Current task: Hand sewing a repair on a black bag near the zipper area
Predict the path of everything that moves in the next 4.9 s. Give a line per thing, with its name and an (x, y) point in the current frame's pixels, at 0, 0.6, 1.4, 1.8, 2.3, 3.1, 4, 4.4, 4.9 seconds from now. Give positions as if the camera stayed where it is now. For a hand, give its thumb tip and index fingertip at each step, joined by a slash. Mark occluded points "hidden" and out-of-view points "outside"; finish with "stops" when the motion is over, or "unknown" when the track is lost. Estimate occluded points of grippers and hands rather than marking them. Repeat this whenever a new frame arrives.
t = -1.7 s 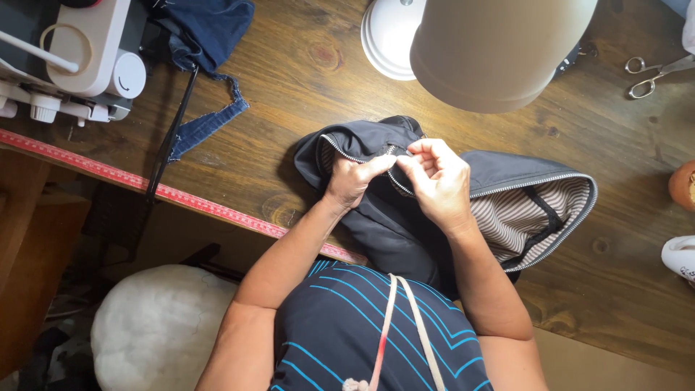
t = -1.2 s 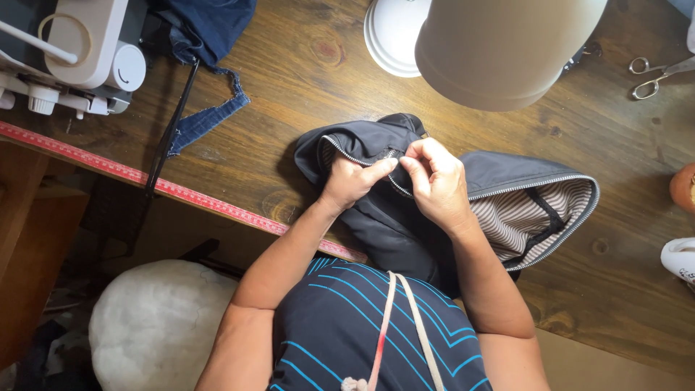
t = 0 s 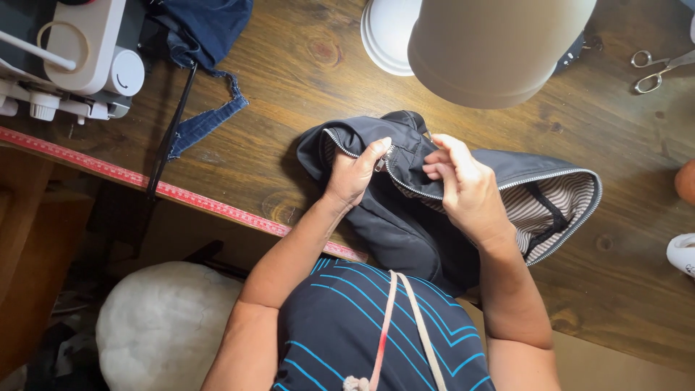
black bag with striped lining: (437, 204) (436, 207) (436, 205) (436, 205) (435, 206) (436, 207) (443, 192) (445, 191) (436, 202)
sewing needle with thread: (427, 135) (405, 149) (401, 148) (400, 149) (396, 155) (394, 154) hidden hidden hidden
left hand: (387, 140)/(382, 124) (386, 138)/(383, 126) (386, 139)/(384, 128) (388, 140)/(385, 128) (391, 147)/(387, 132) (400, 163)/(397, 140) (399, 152)/(395, 145) (400, 154)/(394, 146) (394, 158)/(393, 146)
right hand: (436, 163)/(426, 146) (412, 151)/(412, 152) (410, 148)/(415, 153) (406, 151)/(409, 153) (402, 154)/(409, 148) (404, 146)/(402, 142) (246, 334)/(237, 332) (279, 322)/(279, 319) (648, 190)/(639, 181)

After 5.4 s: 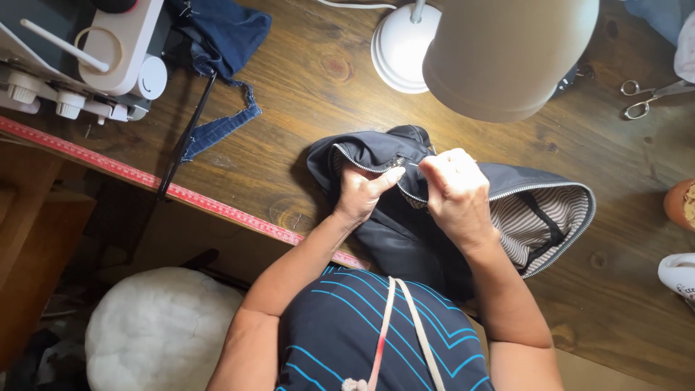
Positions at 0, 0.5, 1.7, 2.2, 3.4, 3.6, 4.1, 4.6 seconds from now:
sewing needle with thread: (414, 165) (415, 163) (410, 160) (408, 163) (409, 159) (408, 158) (398, 163) (597, 342)
left hand: (407, 171)/(393, 141) (409, 171)/(396, 142) (395, 158)/(392, 148) (398, 159)/(394, 150) (411, 171)/(399, 143) (411, 171)/(398, 145) (410, 171)/(398, 147) (402, 173)/(402, 163)
right hand: (428, 164)/(425, 168) (424, 160)/(423, 166) (417, 162)/(418, 165) (412, 163)/(415, 163) (411, 159)/(419, 152) (409, 155)/(410, 153) (405, 160)/(403, 163) (594, 332)/(594, 340)

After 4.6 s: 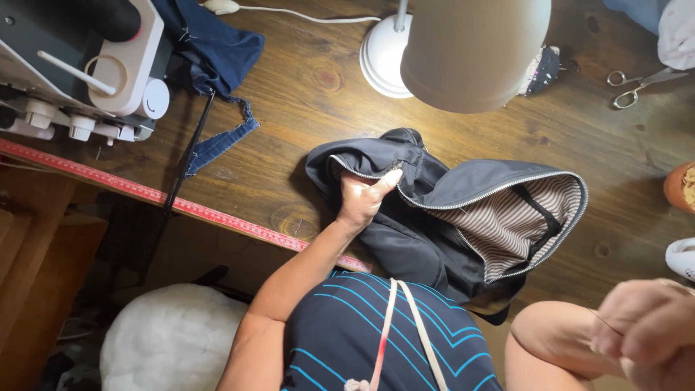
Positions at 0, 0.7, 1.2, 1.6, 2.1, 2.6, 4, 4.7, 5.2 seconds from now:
sewing needle with thread: (604, 321) (476, 220) (410, 167) (409, 166) (409, 166) (408, 166) (407, 165) (407, 164) (406, 159)
left hand: (400, 171)/(399, 162) (394, 167)/(393, 161) (398, 168)/(391, 152) stops
right hand: (599, 312)/(601, 321) (573, 293)/(613, 287) (415, 172)/(418, 174) (414, 168)/(415, 172) (414, 167)/(415, 173) (414, 168)/(414, 175) (414, 167)/(415, 174) (414, 164)/(417, 172) (415, 153)/(416, 163)

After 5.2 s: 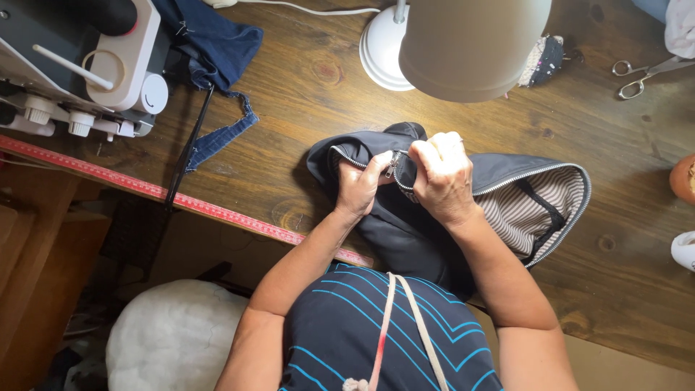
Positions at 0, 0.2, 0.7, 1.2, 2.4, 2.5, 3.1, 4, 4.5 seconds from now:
right hand: (412, 146)/(413, 156) (412, 146)/(415, 156) (409, 153)/(413, 158) (406, 162)/(411, 160) (412, 158)/(413, 158) stops

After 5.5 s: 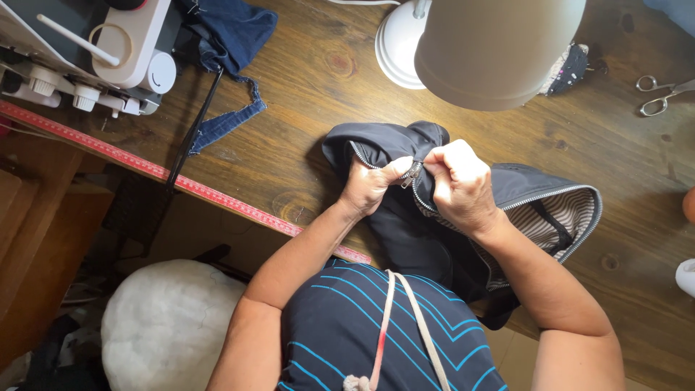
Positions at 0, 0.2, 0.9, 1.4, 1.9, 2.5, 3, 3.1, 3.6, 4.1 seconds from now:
left hand: (409, 158)/(403, 142) (409, 159)/(403, 143) (408, 161)/(404, 144) (408, 164)/(404, 146) (405, 162)/(402, 146) (406, 167)/(403, 152) (407, 163)/(402, 146) (414, 161)/(408, 144) (449, 178)/(422, 171) (447, 174)/(416, 164)
right hand: (428, 158)/(427, 164) (428, 158)/(428, 163) (433, 160)/(436, 169) (425, 160)/(426, 170) (432, 170)/(442, 173) (417, 182)/(434, 175) (426, 173)/(439, 170) (428, 180)/(438, 171) (435, 200)/(447, 166) (439, 188)/(446, 167)

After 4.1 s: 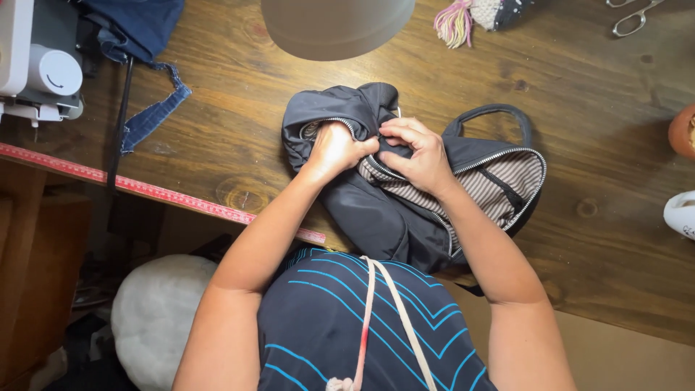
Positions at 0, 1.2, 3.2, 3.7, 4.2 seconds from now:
black bag with striped lining: (410, 179) (392, 185) (396, 190) (362, 202) (360, 188)
left hand: (385, 139)/(357, 132) (346, 138)/(337, 116) (347, 148)/(346, 134) (323, 156)/(325, 148) (329, 129)/(337, 129)
right hand: (377, 155)/(380, 132) outside unknown

